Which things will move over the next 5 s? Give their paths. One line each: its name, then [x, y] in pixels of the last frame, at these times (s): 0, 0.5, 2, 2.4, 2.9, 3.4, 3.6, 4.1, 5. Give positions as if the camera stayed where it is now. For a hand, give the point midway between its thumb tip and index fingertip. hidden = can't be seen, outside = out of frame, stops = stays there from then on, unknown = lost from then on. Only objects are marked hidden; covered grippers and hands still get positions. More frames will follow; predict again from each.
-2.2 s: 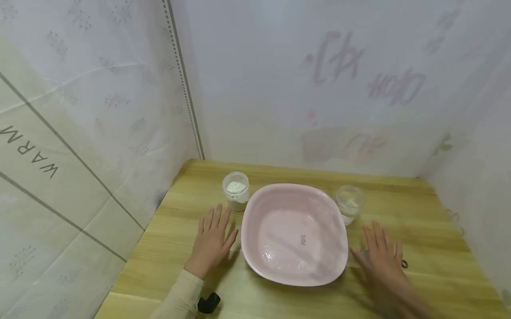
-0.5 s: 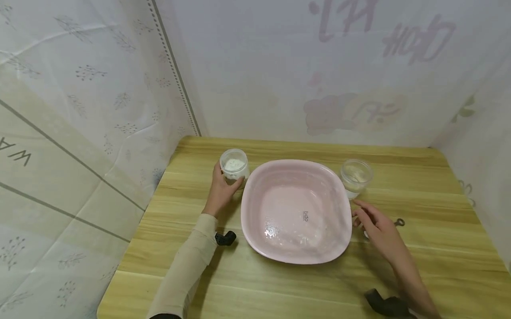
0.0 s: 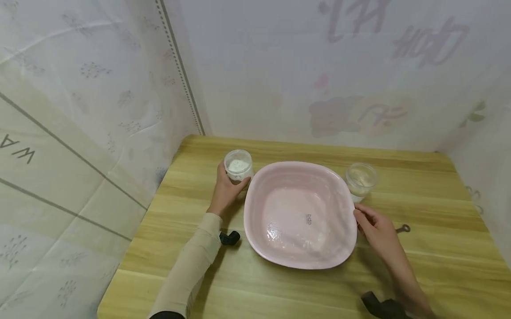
clear jar of white powder: [239, 167] [239, 167] [259, 175] [263, 176] [275, 182] [280, 183] [279, 182] [278, 181] [275, 180]
left hand: [233, 168] [235, 167] [253, 179] [260, 180] [272, 190] [277, 184] [279, 184] [276, 184] [272, 181]

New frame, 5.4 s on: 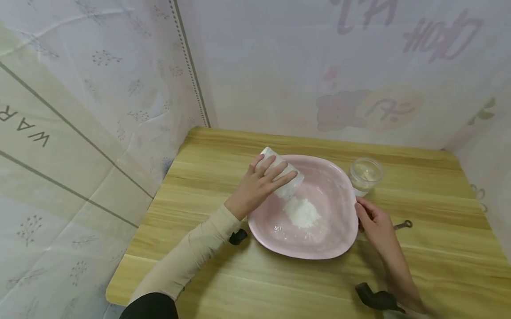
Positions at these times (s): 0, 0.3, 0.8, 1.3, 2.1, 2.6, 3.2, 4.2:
clear jar of white powder: [280, 173] [280, 174] [276, 171] [272, 160] [255, 163] [221, 160] [228, 169] [229, 167]
left hand: [276, 173] [275, 174] [274, 174] [267, 164] [250, 159] [214, 156] [221, 166] [242, 187]

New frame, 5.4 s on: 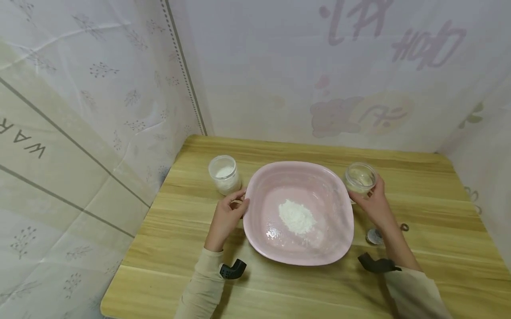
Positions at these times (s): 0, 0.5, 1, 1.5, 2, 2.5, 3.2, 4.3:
clear plastic water jar: [359, 180] [359, 180] [361, 180] [372, 168] [372, 167] [359, 170] [352, 172] [346, 174]
right hand: [357, 181] [355, 179] [357, 175] [365, 164] [363, 163] [351, 170] [345, 174] [339, 177]

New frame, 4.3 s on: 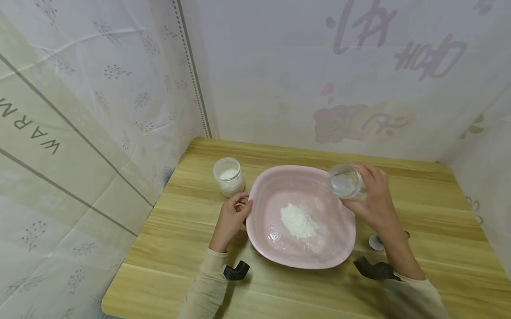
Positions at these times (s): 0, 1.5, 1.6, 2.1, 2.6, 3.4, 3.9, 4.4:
clear plastic water jar: [349, 182] [335, 183] [335, 183] [337, 183] stops
right hand: [341, 184] [327, 183] [328, 183] [331, 184] stops

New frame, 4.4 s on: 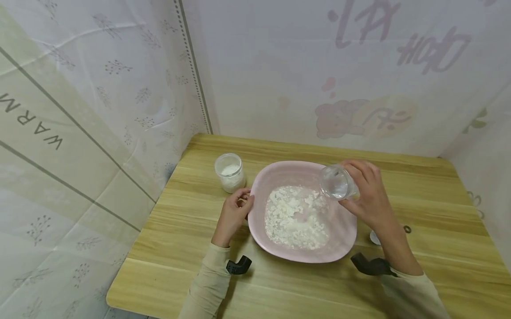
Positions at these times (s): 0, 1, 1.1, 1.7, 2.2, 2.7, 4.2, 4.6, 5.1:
clear plastic water jar: [340, 182] [359, 173] [366, 174] [379, 178] [368, 186] [364, 183] stops
small metal spoon: [390, 234] [390, 234] [390, 234] [390, 234] [390, 234] [390, 234] [384, 233] [385, 234] [396, 223]
right hand: [333, 182] [352, 172] [361, 170] [375, 173] [365, 184] [378, 195] [388, 237] [387, 236] [408, 225]

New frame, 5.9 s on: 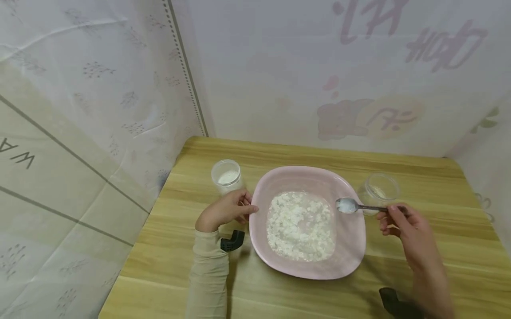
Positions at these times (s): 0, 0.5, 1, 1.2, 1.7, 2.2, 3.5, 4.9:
small metal spoon: [371, 208] [334, 204] [328, 194] [318, 197] [303, 217] [313, 195] [306, 235] [324, 195]
right hand: [379, 211] [333, 203] [324, 192] [314, 197] [300, 216] [310, 195] [303, 235] [321, 193]

